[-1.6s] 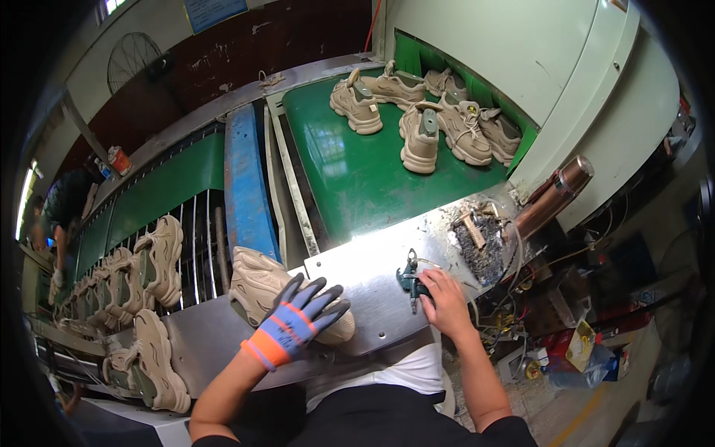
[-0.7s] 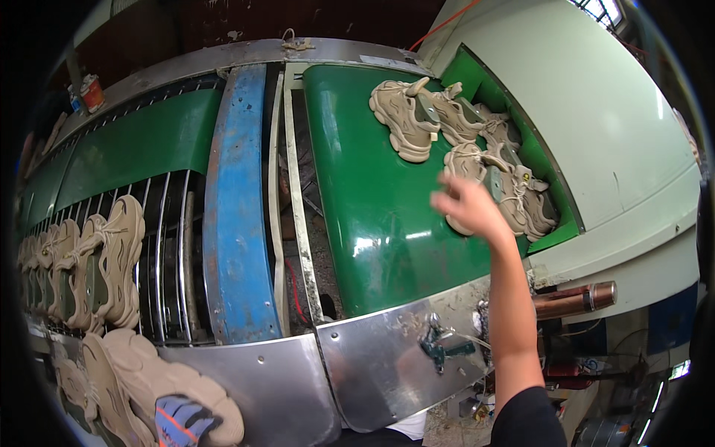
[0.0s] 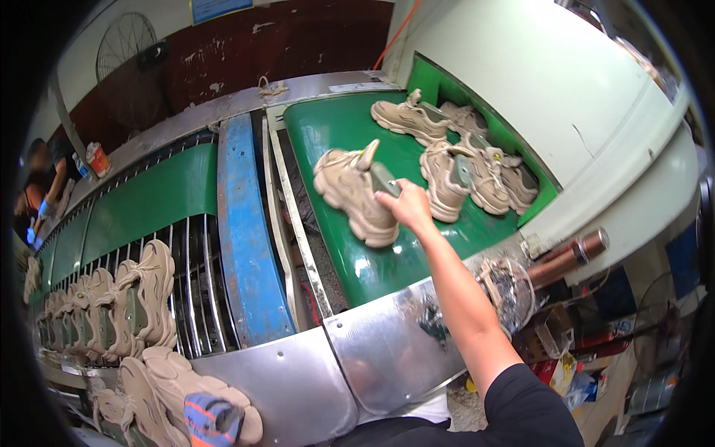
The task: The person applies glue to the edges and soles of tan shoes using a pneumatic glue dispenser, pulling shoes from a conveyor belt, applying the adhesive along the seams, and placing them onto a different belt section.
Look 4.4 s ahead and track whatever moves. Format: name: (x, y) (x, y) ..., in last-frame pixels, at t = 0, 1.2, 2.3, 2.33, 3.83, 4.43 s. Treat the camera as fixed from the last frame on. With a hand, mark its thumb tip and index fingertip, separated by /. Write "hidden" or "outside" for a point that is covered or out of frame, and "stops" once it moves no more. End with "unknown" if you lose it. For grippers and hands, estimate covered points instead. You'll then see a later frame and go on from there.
green pneumatic glue gun: (431, 323) (421, 359) (411, 379) (415, 380) (483, 344) (480, 330)
tan sneaker: (356, 194) (320, 366) (336, 371) (337, 371) (429, 191) (432, 187)
tan sneaker: (151, 296) (151, 296) (151, 296) (151, 296) (151, 296) (174, 296)
left hand: (240, 423)/(231, 407) (319, 392)/(298, 371) (335, 394)/(319, 375) (336, 395)/(320, 375) (442, 201)/(405, 181) (162, 277)/(147, 268)
right hand: (376, 196)/(395, 185) (424, 370)/(427, 344) (405, 389)/(398, 369) (407, 390)/(398, 371) (479, 346)/(482, 325) (478, 331)/(480, 309)

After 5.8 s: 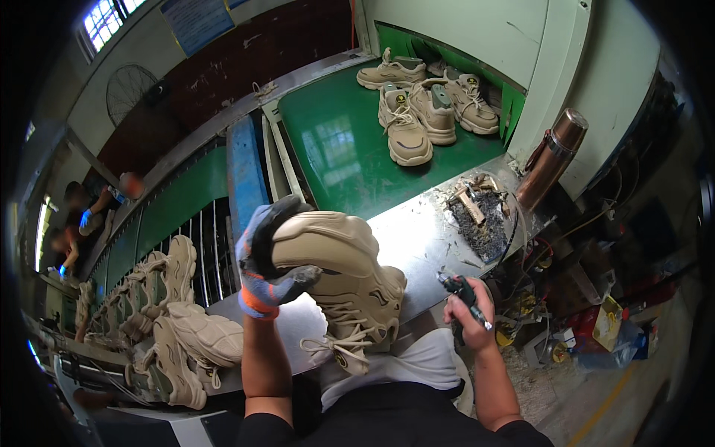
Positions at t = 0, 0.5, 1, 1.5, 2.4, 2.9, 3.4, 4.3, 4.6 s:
green pneumatic glue gun: (464, 296) (384, 247) (402, 303) (407, 303) (383, 318) (433, 317) (420, 339) (457, 262) (456, 265)
tan sneaker: (341, 285) (334, 260) (318, 257) (291, 283) (320, 286) (331, 295) (331, 300) (356, 198) (375, 118)
left hand: (320, 273)/(289, 200) (313, 230)/(294, 170) (268, 212)/(269, 168) (218, 249)/(241, 232) (320, 347)/(351, 354) (380, 319)/(420, 336) (390, 301)/(422, 316) (363, 217)/(338, 187) (413, 131)/(389, 108)
right hand: (457, 299)/(456, 280) (368, 258)/(363, 215) (391, 310)/(387, 286) (396, 311)/(389, 291) (372, 321)/(373, 298) (417, 325)/(411, 307) (407, 340)/(413, 313) (446, 266)/(447, 246) (449, 263)/(455, 246)

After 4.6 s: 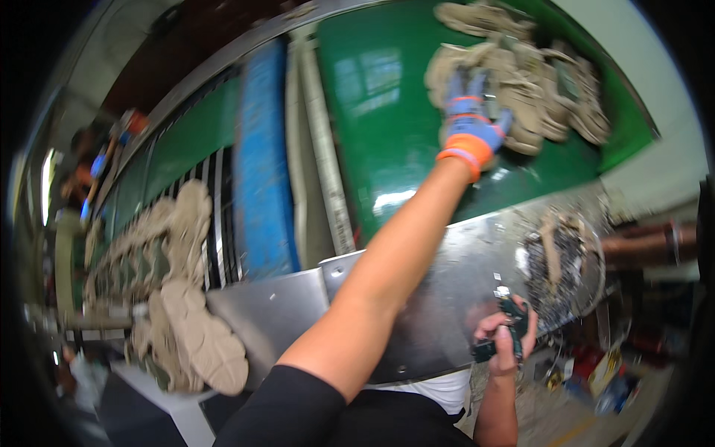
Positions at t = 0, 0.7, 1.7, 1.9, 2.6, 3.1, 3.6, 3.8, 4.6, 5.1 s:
green pneumatic glue gun: (509, 327) (524, 312) (449, 405) outside (396, 373) (393, 366) (356, 369) (347, 373) (415, 392) (400, 378)
tan sneaker: (204, 335) (204, 335) (295, 384) (306, 379) (300, 307) (280, 299) (278, 333) (291, 335) (309, 337) (299, 334)
tan sneaker: (460, 80) (476, 106) stops
left hand: (510, 117)/(483, 71) (212, 377)/(189, 342) (251, 394)/(206, 304) (268, 387)/(221, 302) (209, 277)/(215, 209) (193, 281)/(206, 250) (234, 382)/(253, 370) (269, 400)/(300, 393) (346, 371)/(396, 372) (361, 353)/(398, 358)
right hand: (504, 328)/(516, 296) (518, 309)/(528, 278) (434, 410)/(441, 383) (373, 439)/(356, 433) (383, 377)/(383, 355) (381, 374)/(377, 349) (340, 373)/(348, 343) (334, 378)/(338, 349) (394, 401)/(398, 379) (386, 381)/(395, 353)

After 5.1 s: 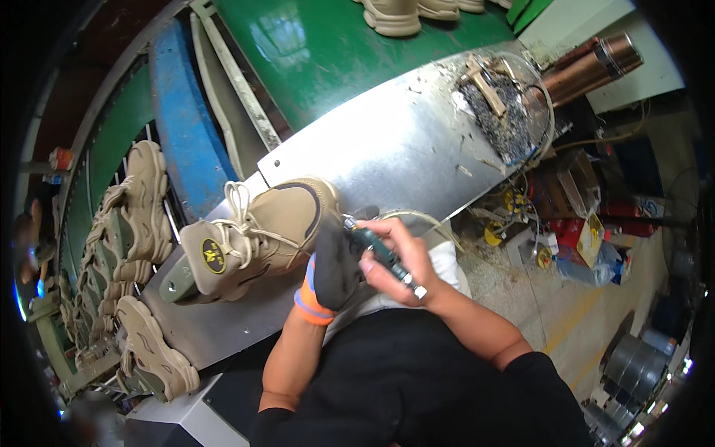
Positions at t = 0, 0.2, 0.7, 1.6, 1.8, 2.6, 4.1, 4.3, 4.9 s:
green pneumatic glue gun: (383, 254) (429, 202) (473, 147) (484, 144) (482, 148) (494, 187) (342, 232) (323, 235) (333, 277)
tan sneaker: (255, 240) (253, 232) (280, 227) outside stops
tan sneaker: (142, 203) (142, 203) (142, 203) (158, 194) (132, 201) (195, 381) (213, 239) (214, 253) (256, 280)
left hand: (328, 232)/(372, 234) (223, 343)/(212, 284) (274, 307)/(226, 286) (150, 137)/(143, 155) (111, 154)/(109, 158) (178, 316)/(97, 237) (114, 237)/(132, 209) (155, 285)/(156, 267) (253, 356)/(281, 337)
right hand: (370, 263)/(366, 226) (412, 210)/(406, 180) (465, 146)/(459, 125) (480, 148)/(476, 125) (471, 143)/(466, 119) (488, 183)/(490, 160) (332, 247)/(314, 220) (310, 248)/(298, 221) (317, 286)/(310, 245)

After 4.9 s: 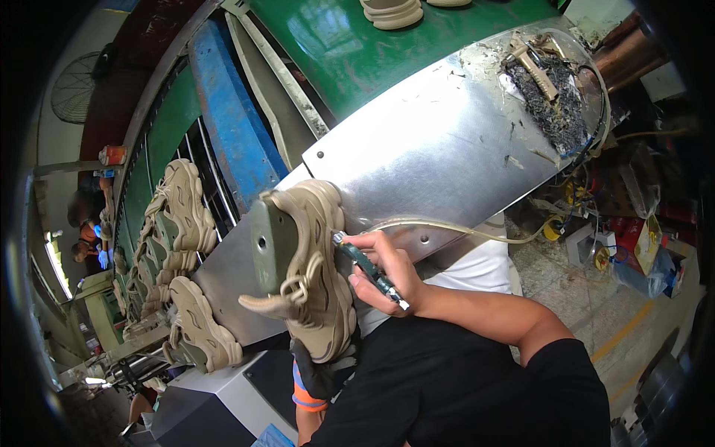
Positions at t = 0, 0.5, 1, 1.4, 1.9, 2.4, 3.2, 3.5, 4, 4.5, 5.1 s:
green pneumatic glue gun: (371, 270) (414, 258) (473, 265) (448, 278) (407, 180) (524, 143) (528, 141) (523, 138) (575, 156) (329, 321) (364, 234)
tan sneaker: (302, 268) (309, 239) (326, 235) (333, 233) (315, 249) (303, 18) outside stops
tan sneaker: (183, 208) (183, 208) (183, 208) (183, 208) (183, 208) (183, 208) (197, 212) (156, 229) (185, 430) (176, 392) (133, 351)
left hand: (291, 341)/(323, 324) (328, 295)/(389, 291) (382, 258)/(449, 261) (416, 242)/(449, 243) (319, 334)/(273, 304) (292, 10)/outside (178, 168)/(169, 172) (132, 212)/(121, 208) (202, 289)/(114, 240) (233, 286)/(132, 175) (182, 213)/(138, 143)
right hand: (355, 279)/(350, 238) (396, 278)/(384, 247) (448, 281)/(445, 245) (435, 278)/(440, 240) (394, 190)/(385, 164) (515, 144)/(513, 117) (523, 145)/(523, 116) (514, 132)/(514, 107) (567, 145)/(573, 125) (319, 324)/(252, 287) (353, 246)/(333, 211)

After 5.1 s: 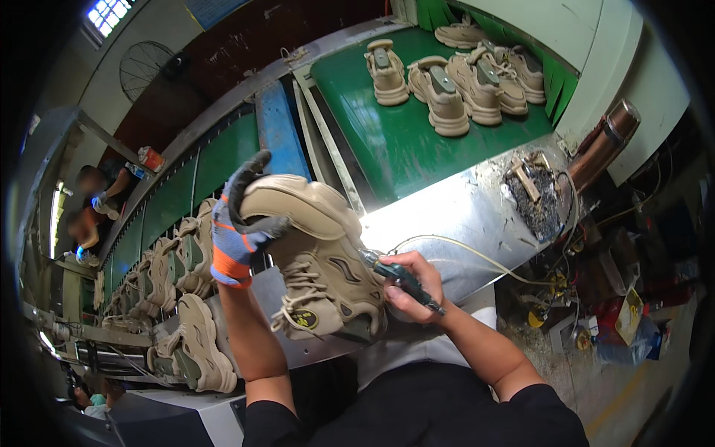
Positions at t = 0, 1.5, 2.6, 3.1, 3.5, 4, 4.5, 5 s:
green pneumatic glue gun: (402, 279) (377, 304) (420, 291) (508, 230) (505, 233) (511, 237) (510, 230) (510, 231)
tan sneaker: (316, 257) (319, 296) (326, 292) (333, 307) (389, 134) (367, 76) stops
tan sneaker: (201, 240) (201, 240) (201, 240) (201, 240) (201, 240) (201, 240) (223, 228) (298, 269)
left hand: (290, 221)/(257, 156) (314, 349)/(352, 345) (380, 302)/(401, 290) (304, 370)/(272, 340) (353, 150)/(329, 131) (370, 65)/(345, 55) (212, 231)/(199, 216) (315, 301)/(306, 290)
right hand: (391, 289)/(385, 260) (365, 313)/(358, 299) (411, 303)/(407, 279) (501, 228)/(498, 211) (498, 234)/(495, 216) (506, 241)/(508, 220) (504, 228)/(505, 210) (505, 227)/(504, 207)

